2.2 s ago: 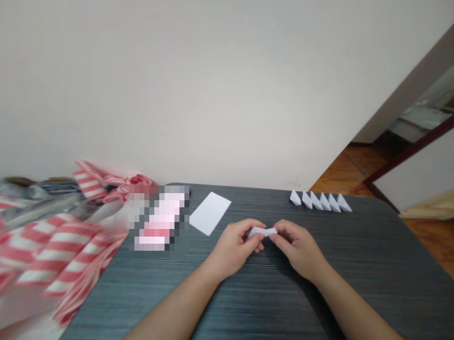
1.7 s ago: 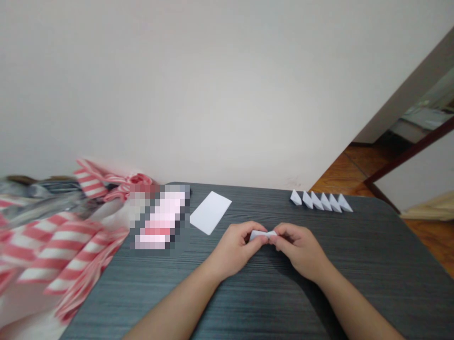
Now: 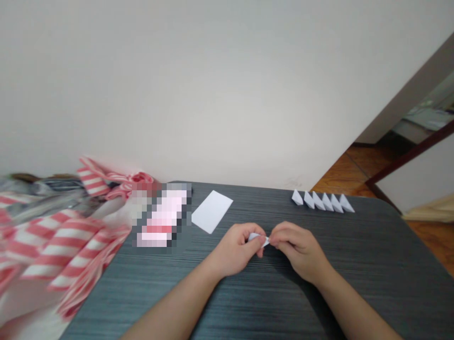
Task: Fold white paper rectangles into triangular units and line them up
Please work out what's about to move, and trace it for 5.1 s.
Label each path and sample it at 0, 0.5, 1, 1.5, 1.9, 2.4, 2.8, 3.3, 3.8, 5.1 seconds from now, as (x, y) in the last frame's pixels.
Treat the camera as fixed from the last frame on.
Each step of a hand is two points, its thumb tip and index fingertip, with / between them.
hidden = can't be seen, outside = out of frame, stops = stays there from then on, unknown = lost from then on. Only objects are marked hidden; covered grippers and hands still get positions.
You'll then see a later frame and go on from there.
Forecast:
folded white paper: (260, 238) (257, 238) (259, 239) (259, 239) (259, 238) (259, 239) (258, 238) (259, 237) (267, 238) (271, 240)
left hand: (266, 238)/(265, 249) (266, 238)/(265, 248) (267, 239)/(266, 248) (267, 237)/(266, 250) (266, 237)/(266, 249) (268, 239)/(270, 246) (268, 237)/(268, 245) (268, 236)/(269, 246) (267, 230)/(269, 225) (271, 240)/(275, 235)
right hand: (274, 240)/(269, 248) (273, 242)/(266, 252) (272, 239)/(273, 252) (272, 240)/(273, 252) (272, 239)/(272, 250) (273, 241)/(273, 251) (272, 240)/(273, 251) (273, 238)/(272, 249) (279, 236)/(281, 245) (271, 241)/(274, 246)

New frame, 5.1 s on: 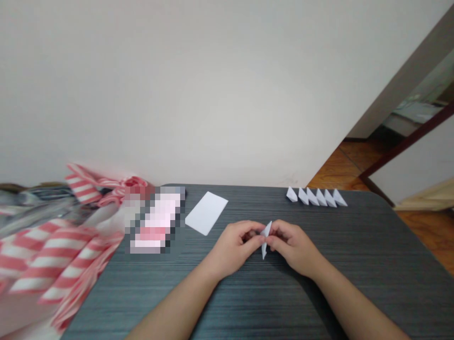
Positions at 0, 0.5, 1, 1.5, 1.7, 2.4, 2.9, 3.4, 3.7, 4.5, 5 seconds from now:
folded white paper: (265, 238) (264, 240) (263, 239) (264, 236) (264, 234) (260, 229) (260, 232) (261, 231) (260, 233) (264, 240) (261, 233)
left hand: (265, 238)/(269, 233) (266, 241)/(269, 235) (264, 234)/(268, 232) (260, 231)/(268, 229) (258, 229)/(265, 226) (261, 230)/(262, 223) (262, 234)/(262, 229) (264, 238)/(264, 234) (263, 238)/(262, 242) (264, 243)/(263, 247) (262, 238)/(263, 240)
right hand: (265, 239)/(268, 244) (263, 241)/(267, 245) (265, 240)/(267, 241) (270, 233)/(262, 231) (272, 231)/(261, 227) (272, 235)/(261, 236) (267, 236)/(268, 245) (269, 233)/(272, 244) (267, 235)/(267, 242) (270, 231)/(271, 238) (268, 235)/(271, 246)

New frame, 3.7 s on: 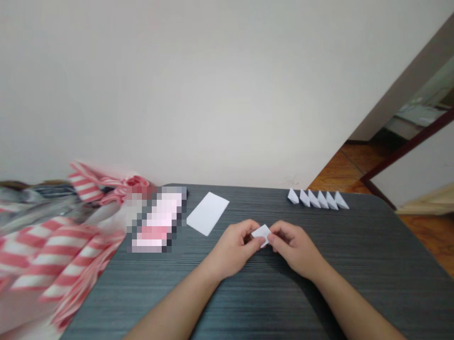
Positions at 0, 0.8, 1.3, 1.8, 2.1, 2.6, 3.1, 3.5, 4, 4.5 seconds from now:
folded white paper: (262, 234) (266, 242) (262, 234) (262, 240) (263, 242) (260, 245) (264, 235) (264, 234) (262, 234) (261, 239)
left hand: (264, 240)/(263, 243) (265, 245)/(265, 248) (264, 240)/(264, 242) (263, 233)/(261, 245) (263, 234)/(262, 246) (261, 232)/(260, 244) (263, 230)/(261, 243) (265, 235)/(265, 238) (265, 234)/(263, 239) (262, 229)/(262, 237)
right hand: (268, 237)/(268, 243) (272, 232)/(272, 240) (270, 236)/(273, 247) (267, 239)/(272, 250) (269, 239)/(272, 251) (267, 241)/(272, 254) (272, 233)/(276, 248) (272, 234)/(277, 247) (272, 234)/(274, 247) (267, 245)/(265, 238)

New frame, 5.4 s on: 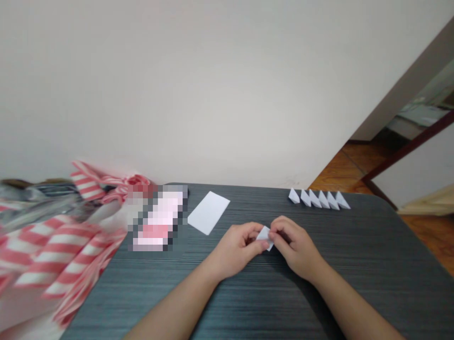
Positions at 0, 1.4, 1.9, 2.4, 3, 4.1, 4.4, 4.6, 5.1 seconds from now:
left hand: (269, 242)/(270, 242) (265, 236)/(265, 244) (264, 235)/(265, 242) (266, 237)/(266, 244) (266, 238)/(268, 243) (266, 236)/(267, 249) (264, 232)/(264, 248) (264, 232)/(263, 246) (267, 235)/(264, 248)
right hand: (271, 234)/(273, 241) (269, 236)/(275, 251) (269, 239)/(270, 244) (267, 239)/(272, 249) (272, 232)/(276, 243) (272, 237)/(276, 247) (271, 236)/(275, 246) (272, 235)/(276, 249) (270, 238)/(274, 250)

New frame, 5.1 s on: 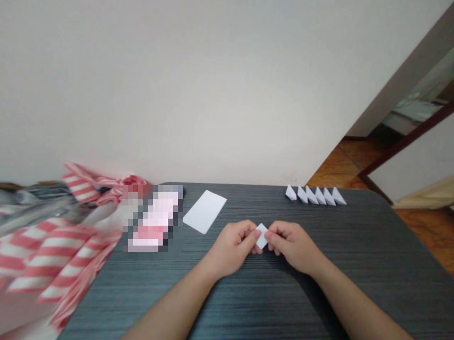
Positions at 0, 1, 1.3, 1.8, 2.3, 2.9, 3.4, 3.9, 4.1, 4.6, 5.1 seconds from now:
right hand: (266, 236)/(271, 248) (267, 235)/(270, 245) (271, 228)/(274, 241) (273, 232)/(263, 231) (272, 232)/(268, 235) (267, 232)/(262, 227) (267, 234)/(261, 236) (264, 240)/(261, 243) (265, 238)/(262, 242) (268, 232)/(265, 238) (266, 232)/(261, 227)

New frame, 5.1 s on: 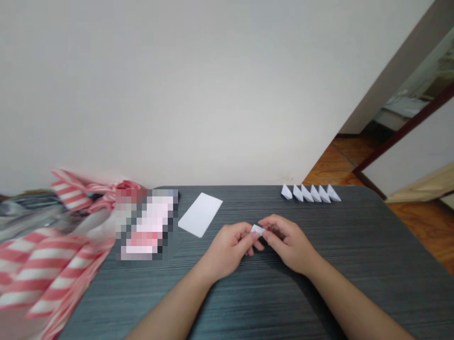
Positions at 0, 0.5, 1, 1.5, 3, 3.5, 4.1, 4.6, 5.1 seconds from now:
right hand: (264, 233)/(259, 228) (263, 232)/(265, 244) (263, 232)/(267, 245) (263, 234)/(267, 246) (263, 232)/(266, 242) (264, 230)/(270, 243) (267, 228)/(273, 240) (263, 233)/(267, 243) (265, 234)/(268, 244)

